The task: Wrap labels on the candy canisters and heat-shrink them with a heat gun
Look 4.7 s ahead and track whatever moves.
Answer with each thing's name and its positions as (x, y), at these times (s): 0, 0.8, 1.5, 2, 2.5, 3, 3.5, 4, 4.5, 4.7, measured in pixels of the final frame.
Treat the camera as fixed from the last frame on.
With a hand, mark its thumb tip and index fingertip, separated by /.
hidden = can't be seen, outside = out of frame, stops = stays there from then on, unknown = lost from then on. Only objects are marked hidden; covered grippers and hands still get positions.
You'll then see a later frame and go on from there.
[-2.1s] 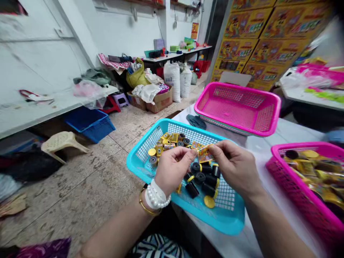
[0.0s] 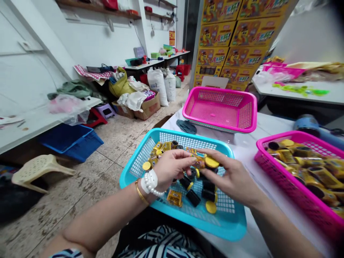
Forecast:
yellow printed sleeve label: (197, 156) (204, 151) (204, 155) (197, 156) (200, 157) (200, 159) (201, 159) (202, 159) (202, 157) (201, 161)
black canister with yellow cap: (210, 163) (219, 152) (216, 159) (209, 160) (204, 158) (203, 160) (204, 159) (204, 160) (204, 157) (204, 161)
left hand: (200, 159)/(194, 162) (203, 150)/(199, 152) (204, 153)/(200, 156) (210, 156)/(205, 156) (211, 160)/(207, 155) (207, 162)/(209, 156) (208, 163)/(209, 156) (209, 160)/(205, 159) (211, 161)/(205, 162) (212, 163)/(207, 166)
right hand: (203, 168)/(198, 150) (217, 155)/(215, 145) (211, 164)/(213, 151) (211, 165)/(207, 150) (211, 166)/(210, 154) (207, 165)/(208, 158) (207, 165)/(207, 160) (207, 165)/(207, 163) (208, 162)/(205, 156) (208, 159)/(204, 158)

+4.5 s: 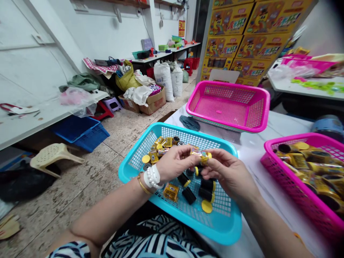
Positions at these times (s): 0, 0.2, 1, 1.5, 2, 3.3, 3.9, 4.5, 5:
yellow printed sleeve label: (199, 155) (199, 159) (198, 157) (198, 159) (200, 159) (201, 163) hidden hidden hidden
black canister with yellow cap: (202, 156) (201, 160) (200, 158) (200, 160) (202, 162) (202, 164) hidden hidden hidden
stack of yellow sleeve labels: (171, 192) (171, 192) (171, 192) (171, 192) (171, 192) (171, 192) (171, 192) (169, 194) (171, 204)
left hand: (208, 160)/(202, 161) (209, 163)/(204, 164) (201, 150)/(197, 159) (203, 166)/(203, 156) (202, 156)/(202, 162) (206, 155)/(201, 165) (179, 157)/(171, 148) (175, 187)/(174, 191) (173, 218)/(166, 204)
right hand: (206, 160)/(204, 154) (206, 157)/(202, 156) (204, 165)/(206, 157) (204, 164)/(205, 160) (208, 165)/(207, 157) (210, 167)/(210, 162) (210, 164)/(207, 162) (204, 182)/(205, 185) (205, 176)/(204, 171)

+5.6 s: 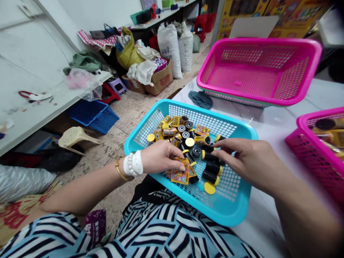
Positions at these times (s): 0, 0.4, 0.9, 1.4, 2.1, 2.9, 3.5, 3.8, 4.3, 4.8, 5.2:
stack of yellow sleeve labels: (180, 173) (194, 155) (182, 164) (176, 167) stops
yellow printed sleeve label: hidden (206, 157) (216, 139) (213, 142) (207, 150) (215, 138) (216, 136) (216, 134) (216, 135) (214, 136) (214, 138)
left hand: (187, 171)/(187, 173) (214, 148)/(205, 155) (201, 154)/(195, 156) (212, 136)/(210, 140) (214, 139)/(209, 141) (206, 132)/(205, 138) (209, 135)/(204, 135) (207, 134)/(205, 135) (208, 134)/(206, 137) (207, 134)/(203, 134) (209, 138)/(207, 139)
right hand: (215, 152)/(212, 150) (209, 148)/(214, 160) (222, 134)/(230, 150) (222, 136)/(228, 152) (215, 140)/(216, 154) (218, 136)/(215, 143) (215, 139)/(217, 143) (217, 138)/(222, 150) (216, 138)/(218, 149) (214, 140)/(220, 154) (211, 143)/(217, 153)

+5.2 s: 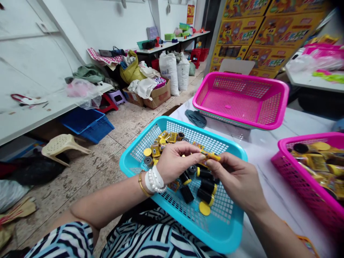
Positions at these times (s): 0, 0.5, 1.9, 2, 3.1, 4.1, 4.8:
yellow printed sleeve label: (211, 156) (204, 160) (204, 153) (204, 153) (200, 154) (200, 156) (207, 162)
black canister with yellow cap: hidden hidden (219, 155) (220, 156) (204, 155) (204, 158) (209, 164)
left hand: (206, 157)/(204, 157) (205, 156)/(203, 157) (203, 149)/(200, 153) (204, 149)/(200, 153) (211, 159)/(212, 153) (210, 159)/(206, 156) (211, 154)/(207, 166)
right hand: (208, 161)/(213, 171) (209, 175)/(209, 173) (214, 158)/(227, 151) (213, 160)/(228, 152) (209, 164)/(213, 160) (206, 163)/(209, 160) (213, 167)/(214, 164)

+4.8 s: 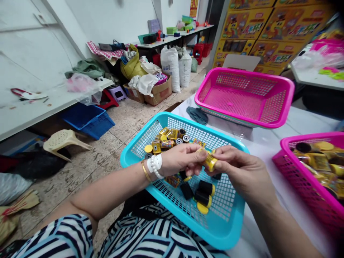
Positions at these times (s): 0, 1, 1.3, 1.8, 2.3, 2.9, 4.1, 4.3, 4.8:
stack of yellow sleeve labels: (174, 180) (177, 183) (177, 184) (184, 188) (182, 183) stops
yellow printed sleeve label: hidden hidden hidden (195, 185) (206, 169) (218, 154) (201, 151) stops
left hand: (212, 152)/(207, 164) (179, 177)/(177, 176) (179, 182)/(176, 182) (192, 189)/(186, 187) (201, 172)/(192, 173) (210, 152)/(210, 163) (201, 147)/(197, 150) stops
right hand: (214, 165)/(215, 162) (210, 185)/(208, 184) (204, 177)/(201, 170) (202, 174)/(200, 177) (207, 162)/(206, 163) (225, 149)/(220, 156) (221, 165)/(214, 151) (217, 163)/(210, 149) (215, 162)/(208, 147)

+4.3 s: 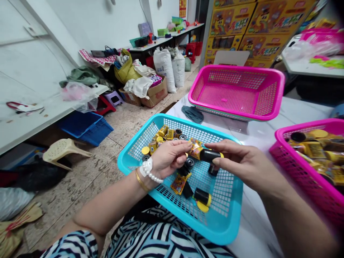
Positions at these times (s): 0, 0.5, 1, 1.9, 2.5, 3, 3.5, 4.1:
yellow printed sleeve label: (195, 150) (196, 150) (198, 149) (206, 149) (194, 147) (197, 149) (197, 145) (197, 151)
black canister with yellow cap: (211, 157) (210, 156) (214, 152) (217, 151) (199, 149) (201, 150) (201, 147) (200, 152)
left hand: (195, 145)/(192, 149) (197, 145)/(192, 151) (196, 145)/(198, 152) (196, 144)/(195, 140) (211, 149)/(207, 145) (206, 153)/(206, 144) (202, 145)/(202, 142) (205, 159)/(205, 148)
right hand: (212, 160)/(204, 146) (210, 159)/(202, 145) (213, 156)/(210, 148) (213, 158)/(216, 145) (208, 159)/(204, 143) (209, 156)/(204, 143) (208, 155)/(206, 142) (203, 155)/(201, 153)

